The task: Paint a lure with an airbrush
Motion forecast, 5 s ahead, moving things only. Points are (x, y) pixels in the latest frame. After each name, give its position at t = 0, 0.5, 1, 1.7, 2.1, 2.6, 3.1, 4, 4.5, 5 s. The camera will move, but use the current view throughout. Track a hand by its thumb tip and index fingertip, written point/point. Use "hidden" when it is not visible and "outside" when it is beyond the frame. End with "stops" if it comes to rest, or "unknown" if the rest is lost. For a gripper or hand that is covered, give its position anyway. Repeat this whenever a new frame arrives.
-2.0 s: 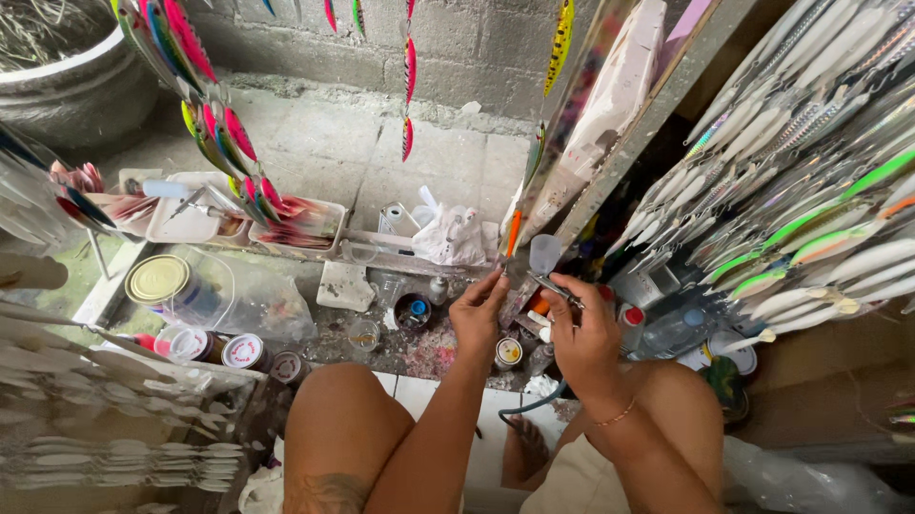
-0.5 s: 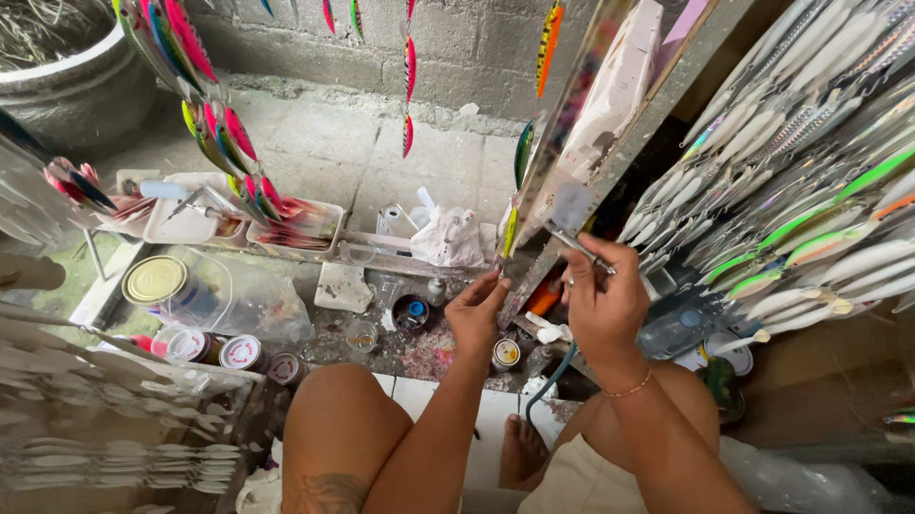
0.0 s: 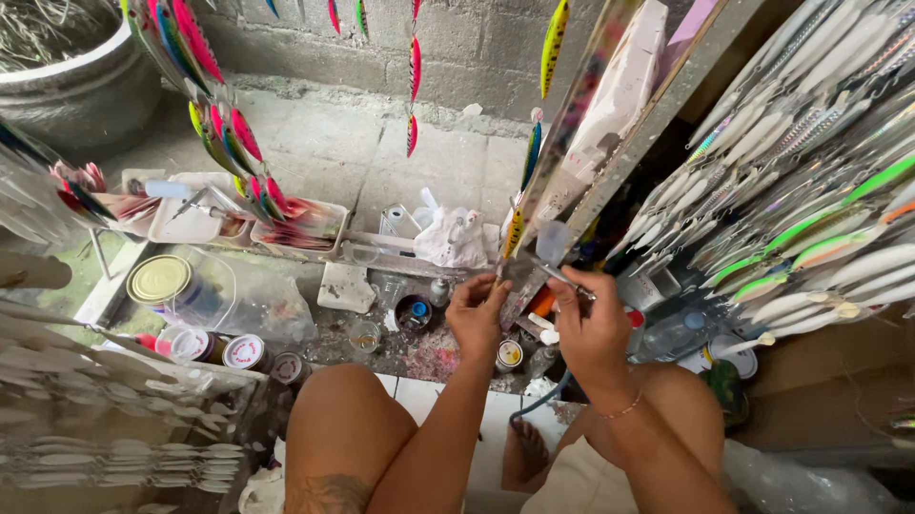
silver airbrush with plastic cup: (560, 276) (554, 285) (557, 276) (484, 186) (463, 208) (459, 222) stops
string of yellow and orange lures: (538, 117) (534, 119) (534, 122) (514, 112) (508, 115) (509, 115) (497, 106) (518, 112) (548, 87) (381, 60)
left hand: (517, 285)/(495, 276) (513, 285)/(493, 277) (508, 285)/(497, 275) (449, 289)/(451, 278) (423, 285)/(424, 275) (430, 289)/(426, 277) (431, 299)/(427, 289) (469, 291)/(460, 277) (477, 285)/(475, 271) (381, 283)/(376, 271)
right hand: (563, 281)/(571, 272) (552, 293)/(559, 280) (553, 283)/(566, 273) (490, 204)/(497, 199) (459, 227)/(463, 224) (460, 423)/(465, 420) (430, 384)/(435, 384) outside outside outside

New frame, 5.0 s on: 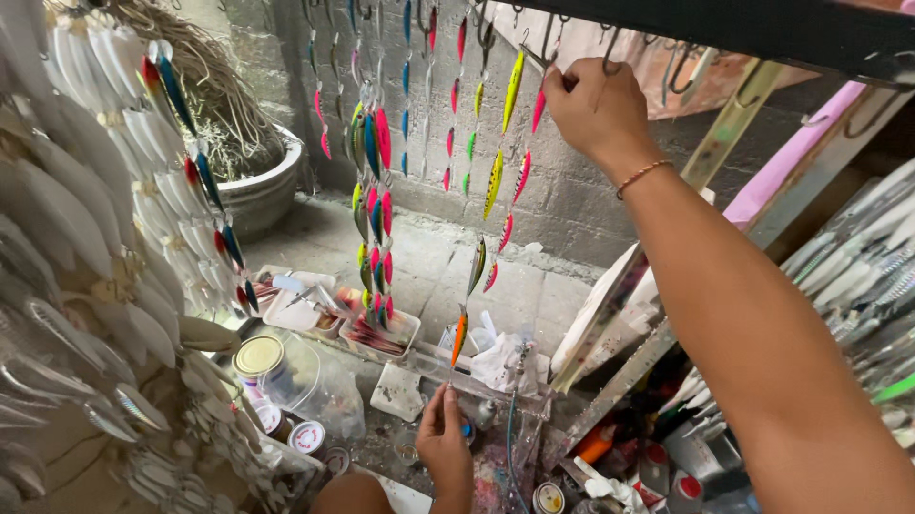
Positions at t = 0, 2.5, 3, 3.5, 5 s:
string of yellow and orange lures: (485, 228) (477, 184) stops
string of red-headed silver lures: (203, 174) (211, 222) (207, 184) (248, 253) (578, 264)
left hand: (449, 397)/(445, 385) (125, 59)/(125, 59) (138, 45)/(129, 42) (185, 92)/(177, 86) (644, 96)/(635, 98)

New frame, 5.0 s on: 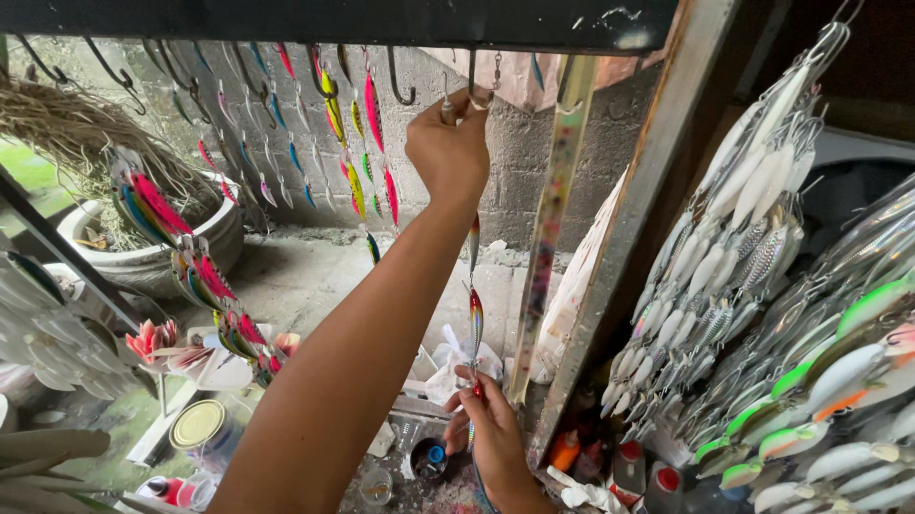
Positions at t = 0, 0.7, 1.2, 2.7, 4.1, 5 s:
silver airbrush with plastic cup: (465, 377) (465, 377) (465, 377) (465, 377) (536, 243) (539, 155)
string of red-headed silver lures: (473, 283) (478, 282) (475, 288) (504, 287) (509, 282) (516, 286)
left hand: (485, 92)/(481, 95) (486, 92)/(487, 91) (466, 101)/(470, 103) (435, 488)/(472, 504) (466, 444)/(489, 445) (479, 443)/(496, 445)
right hand: (463, 390)/(455, 369) (469, 387)/(461, 371) (475, 391)/(471, 387) (487, 395)/(477, 386) (524, 260)/(527, 234) (523, 162)/(541, 133)

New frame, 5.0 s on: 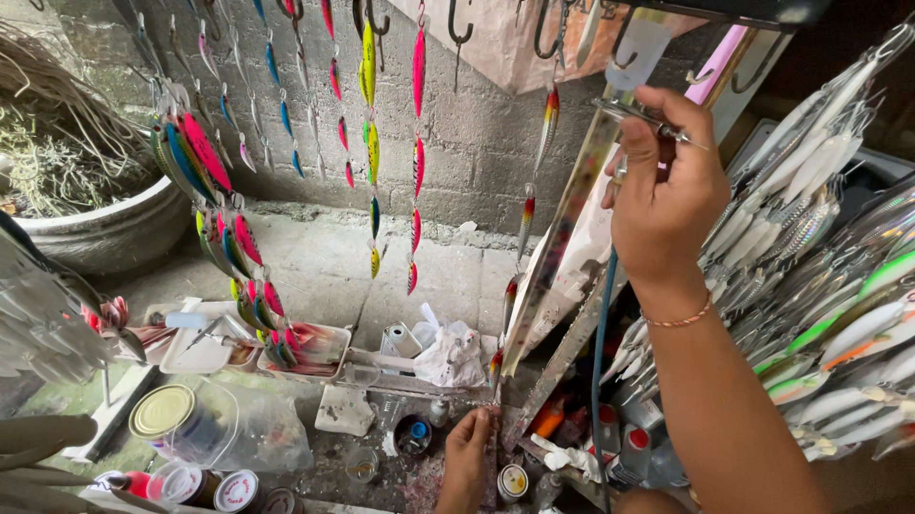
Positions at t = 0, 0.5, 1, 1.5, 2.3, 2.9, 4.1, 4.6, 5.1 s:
silver airbrush with plastic cup: (639, 119) (620, 161) (605, 198) (611, 192) (601, 199) (599, 206) (609, 201) (638, 131) (645, 102)
left hand: (486, 411)/(501, 413) (489, 415)/(501, 413) (496, 418)/(498, 408) (494, 421)/(491, 408) (499, 417)/(493, 404) (493, 416)/(493, 403) (492, 419)/(481, 398) (494, 417)/(490, 403) (498, 416)/(493, 403)
right hand: (635, 123)/(643, 97) (614, 174)/(625, 162) (602, 213)/(610, 191) (609, 207)/(616, 188) (597, 210)/(612, 192) (596, 216)/(597, 196) (605, 217)/(617, 198) (633, 134)/(645, 120) (645, 109)/(652, 95)

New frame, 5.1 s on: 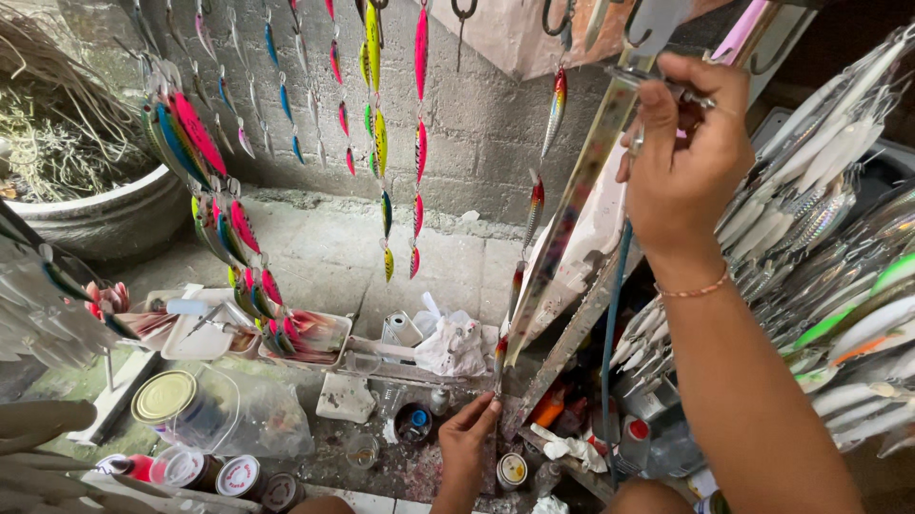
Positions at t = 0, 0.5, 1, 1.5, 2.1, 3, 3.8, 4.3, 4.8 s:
silver airbrush with plastic cup: (655, 84) (630, 152) (613, 198) (637, 169) (646, 121) (659, 123) (643, 140) (609, 263) (601, 286)
right hand: (655, 91)/(662, 76) (628, 165)/(640, 156) (607, 208)/(610, 188) (637, 177)/(648, 171) (637, 127)/(657, 118) (659, 130)/(671, 120) (644, 147)/(653, 139) (603, 275)/(613, 260) (597, 299)/(607, 285)

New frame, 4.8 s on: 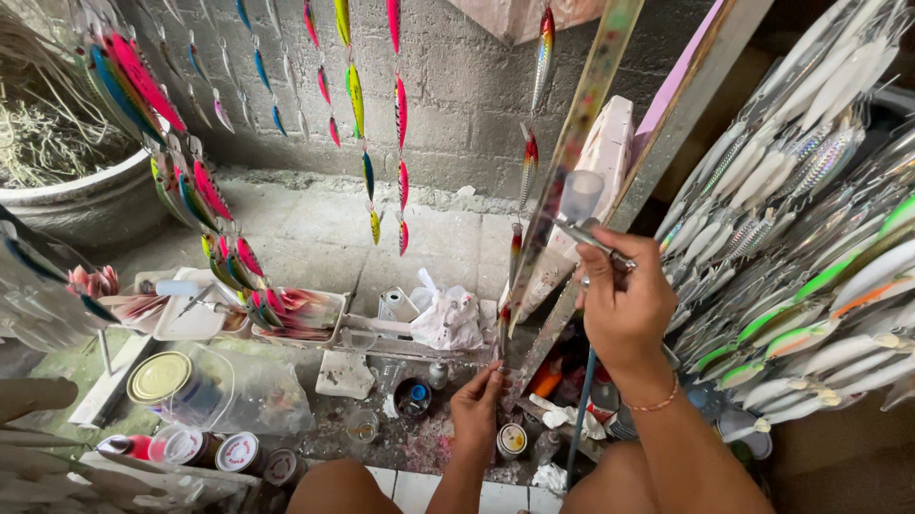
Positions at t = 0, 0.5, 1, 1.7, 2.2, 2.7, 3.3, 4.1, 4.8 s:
silver airbrush with plastic cup: (590, 240) (596, 231) (608, 189) (607, 207) (617, 177) (615, 184) (602, 200) (608, 174) (609, 198)
right hand: (587, 254)/(597, 240) (592, 245)/(600, 231) (604, 197)/(617, 190) (604, 219)/(616, 212) (609, 186)/(613, 170) (609, 193)/(621, 185) (597, 212)/(614, 202) (602, 186)/(612, 168) (607, 210)/(620, 200)

